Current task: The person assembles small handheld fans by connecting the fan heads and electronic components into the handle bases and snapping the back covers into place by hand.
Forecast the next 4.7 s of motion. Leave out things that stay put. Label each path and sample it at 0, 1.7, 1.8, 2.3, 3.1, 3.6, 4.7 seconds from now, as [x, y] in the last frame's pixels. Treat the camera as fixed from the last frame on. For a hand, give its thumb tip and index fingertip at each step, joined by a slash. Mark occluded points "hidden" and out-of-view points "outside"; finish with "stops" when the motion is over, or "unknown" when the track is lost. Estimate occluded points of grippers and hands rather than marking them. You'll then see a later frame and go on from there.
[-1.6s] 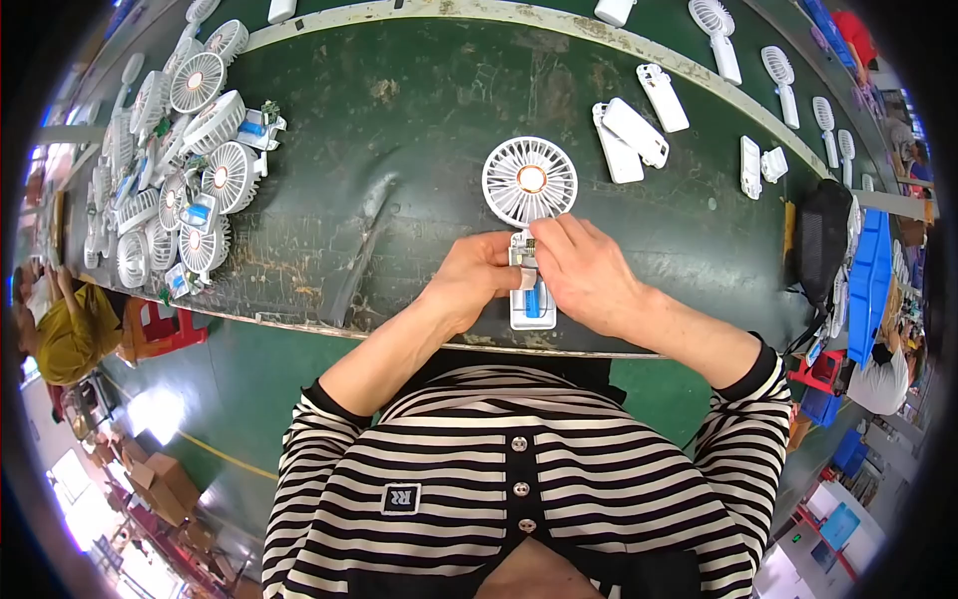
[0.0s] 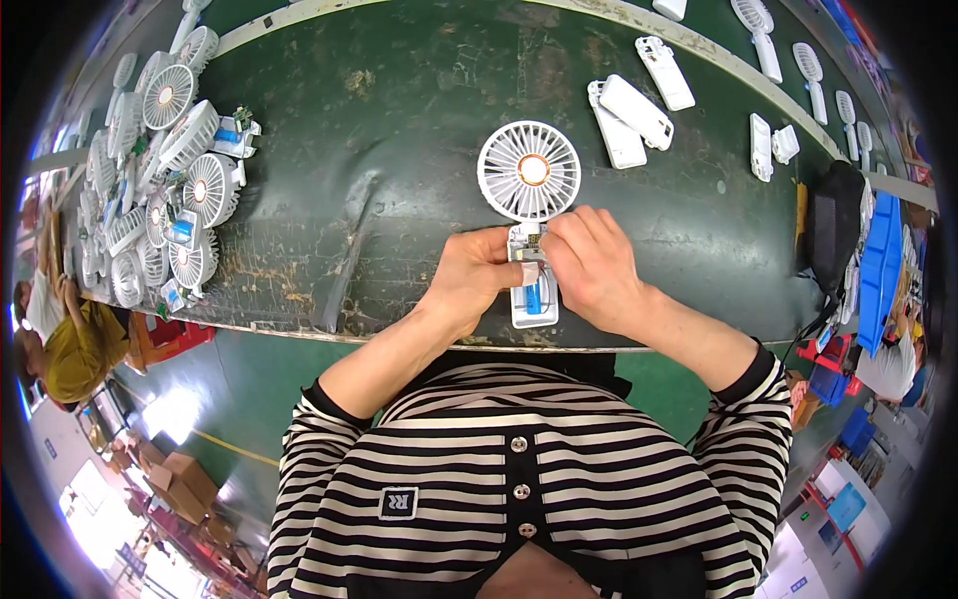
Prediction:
white handheld fan: [530, 202] [497, 175] [492, 176] [493, 179] [502, 185] [503, 175] [493, 185]
left hand: [530, 272]/[543, 245] [505, 221]/[504, 202] [504, 222]/[503, 202] [500, 229]/[501, 204] [501, 231]/[513, 218] [508, 223]/[519, 211] [500, 220]/[512, 216]
right hand: [556, 266]/[554, 248] [533, 219]/[532, 227] [526, 227]/[525, 238] [530, 234]/[540, 210] [552, 304]/[516, 269] [564, 295]/[531, 273] [664, 91]/[665, 67]

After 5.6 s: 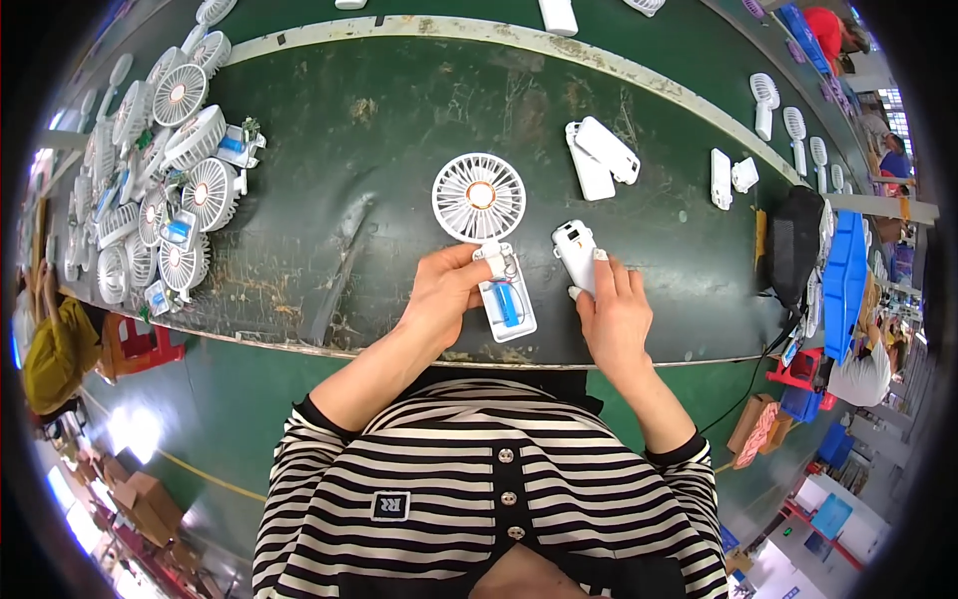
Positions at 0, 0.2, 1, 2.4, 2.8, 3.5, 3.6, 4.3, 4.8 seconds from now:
white handheld fan: [486, 228] [483, 226] [477, 222] [479, 225] [487, 224] outside outside outside outside
white handheld fan: [196, 138] [196, 138] [196, 138] [196, 138] [196, 138] [196, 138] [196, 138] [198, 137] [347, 184]
white plastic handle cover: [578, 258] [574, 262] [499, 288] [509, 296] [513, 296] [420, 29] [416, 24] outside outside
left hand: [495, 259]/[505, 255] [497, 261]/[507, 257] [472, 235]/[501, 246] [494, 258]/[512, 255] [514, 277]/[518, 249] [445, 33]/[424, 20] [444, 6]/outside [227, 135]/[178, 113] [400, 206]/[358, 163]
right hand: [583, 295]/[602, 254] [579, 292]/[599, 251] [508, 321]/[524, 272] [497, 307]/[495, 292] [501, 308]/[502, 290] [489, 282]/[485, 255] [494, 285]/[487, 260] unknown

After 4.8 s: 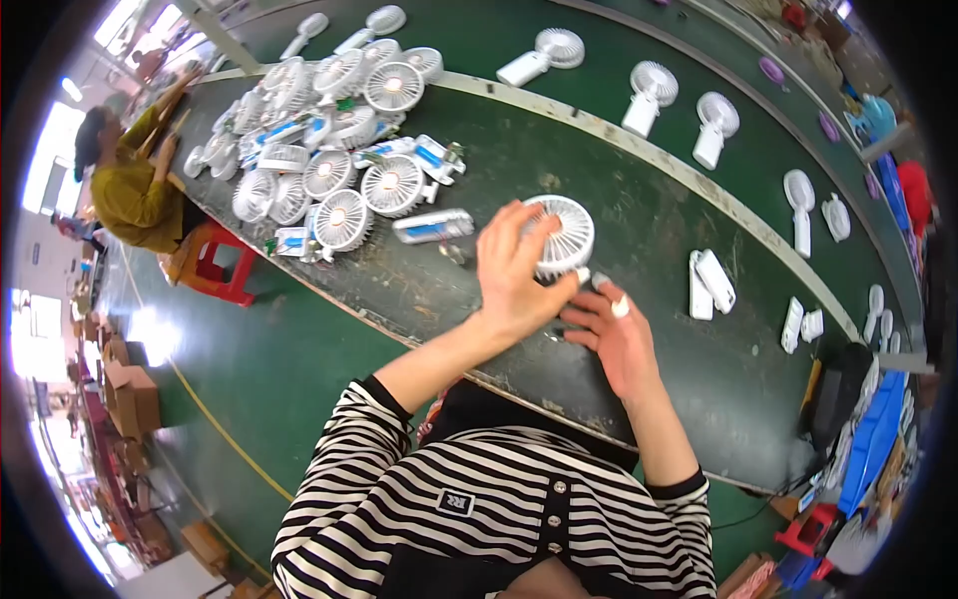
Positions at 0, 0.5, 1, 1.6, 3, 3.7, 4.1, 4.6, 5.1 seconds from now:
white handheld fan: [542, 235] [642, 330] [634, 288] [628, 298] [637, 310] [640, 320] [644, 319] [652, 332] [630, 306]
left hand: [565, 268]/[554, 224] [604, 336]/[625, 292] [575, 302]/[578, 282] [610, 316]/[610, 322] [612, 323]/[620, 338] [614, 334]/[622, 350] [613, 327]/[624, 343] [618, 338]/[626, 361] [606, 312]/[623, 328]
right hand: [613, 304]/[593, 285] [667, 356]/[684, 314] [660, 286]/[664, 262] [655, 272]/[650, 253] [630, 345]/[629, 333] [635, 391]/[632, 368] [622, 379]/[616, 358] [614, 372]/[615, 356] [646, 350]/[646, 332]

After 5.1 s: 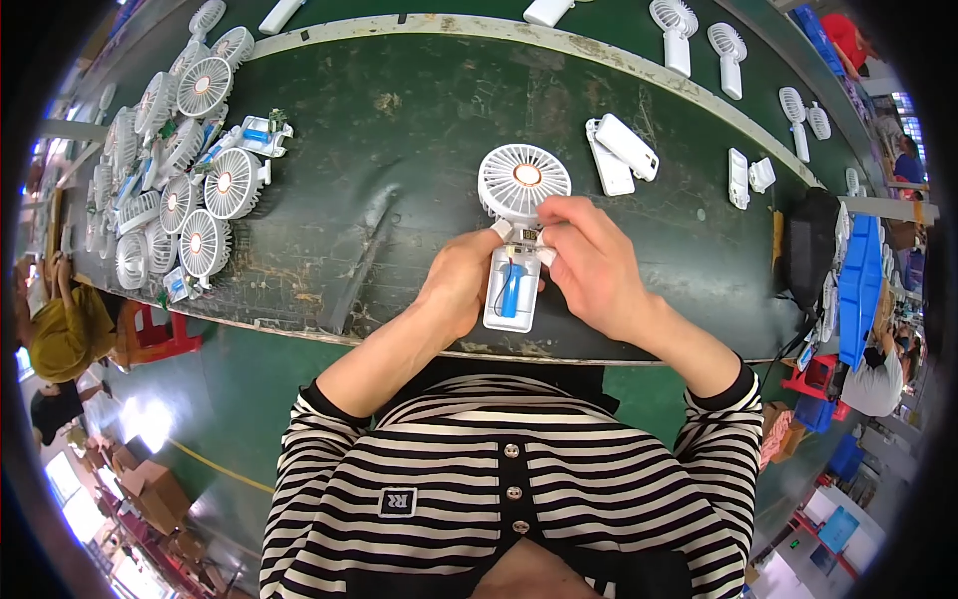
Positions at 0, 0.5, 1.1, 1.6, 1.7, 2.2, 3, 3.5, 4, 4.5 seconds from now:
white handheld fan: [522, 210] [522, 211] [522, 213] [520, 211] [519, 213] [521, 214] [523, 216] [525, 217] [514, 205] [505, 196]
left hand: [499, 225]/[529, 236] [508, 227]/[537, 240] [508, 226]/[530, 241] [506, 233]/[527, 243] [505, 233]/[526, 243] [514, 246]/[531, 249] [516, 253]/[525, 261] [521, 244]/[532, 247] [522, 243]/[526, 236] [512, 238]/[518, 224]
right hand: [560, 256]/[551, 237] [569, 253]/[558, 241] [562, 259]/[555, 245] [556, 268]/[553, 248] [555, 268]/[553, 251] [555, 271]/[549, 256] [550, 268]/[544, 256] [552, 269]/[548, 259] [555, 255]/[551, 242] [559, 247]/[556, 217]

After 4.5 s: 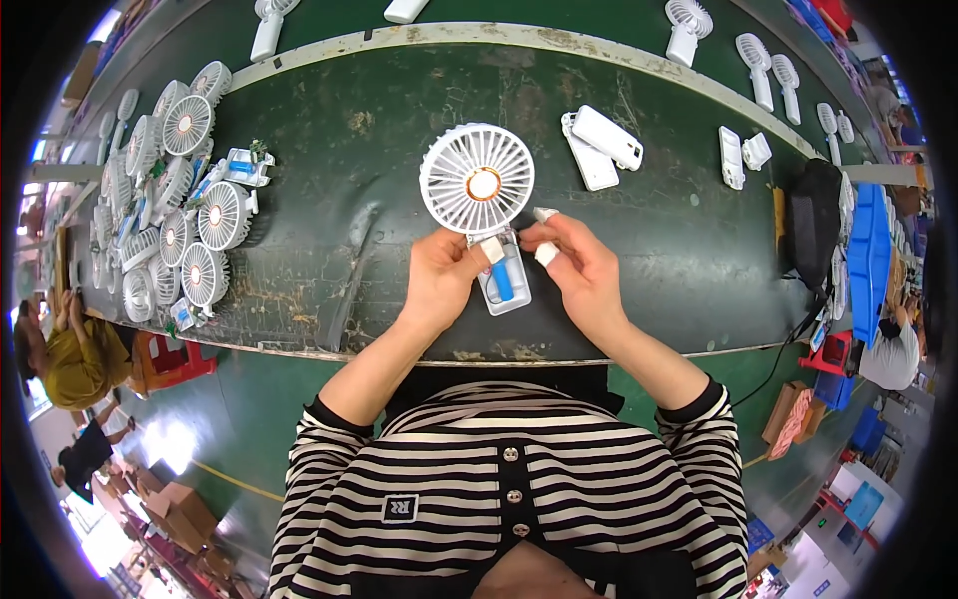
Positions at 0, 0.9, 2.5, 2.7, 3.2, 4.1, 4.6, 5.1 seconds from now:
white handheld fan: [482, 204] [473, 214] [488, 234] [469, 227] [475, 226] [470, 223] [453, 223] [441, 227]
white plastic handle cover: [591, 159] [591, 159] [591, 159] [591, 159] [591, 159] [594, 148] [591, 139] [529, 291]
white plastic handle cover: [606, 138] [606, 138] [606, 138] [606, 138] [606, 138] [625, 155] [614, 155] [597, 156]
left hand: [493, 246]/[498, 231] [488, 249]/[498, 232] [501, 274]/[511, 260] [493, 262]/[502, 247] [485, 262]/[493, 251] [479, 257]/[494, 253] [486, 255]/[500, 250] [480, 241]/[501, 245]
right hand: [542, 250]/[536, 220] [552, 268]/[523, 233] [533, 327]/[508, 310] [540, 323]/[511, 308] [546, 299]/[513, 267] [631, 157]/[619, 128] [590, 170]/[608, 127] [533, 319]/[553, 262]

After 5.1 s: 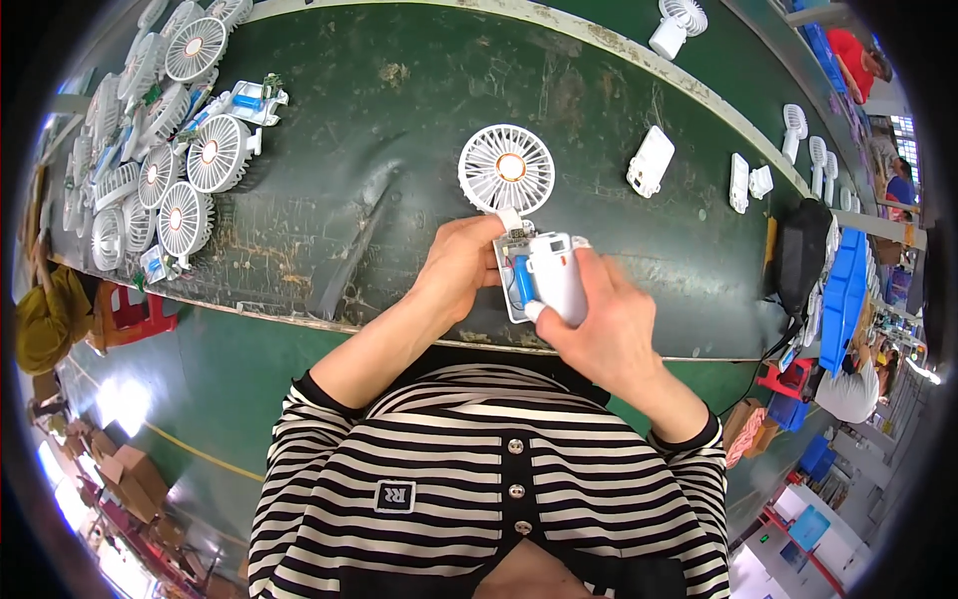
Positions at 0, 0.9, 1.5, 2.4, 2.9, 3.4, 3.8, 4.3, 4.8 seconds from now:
white handheld fan: [507, 196] [511, 196] [506, 198] [504, 189] outside outside stops
white handheld fan: [220, 153] [220, 153] [220, 153] [220, 153] [220, 153] [217, 152] [287, 166] [544, 201] [588, 152]
white plastic handle cover: [557, 277] [524, 267] [526, 275] [529, 266] outside outside stops
left hand: [505, 219]/[521, 227] [518, 222]/[530, 235] [513, 229]/[527, 230] [533, 247]/[541, 219] [401, 139]/[396, 106] [241, 183]/[224, 113] [316, 193]/[264, 143] [515, 245]/[527, 234] [431, 191]/[457, 150]
right hand: [552, 306]/[580, 251] [512, 287]/[544, 241] [525, 281]/[517, 281] [519, 275]/[514, 253] [556, 4]/outside [485, 94]/[493, 47] [448, 265]/[457, 193] [556, 238]/[594, 176] [623, 162]/[629, 128]

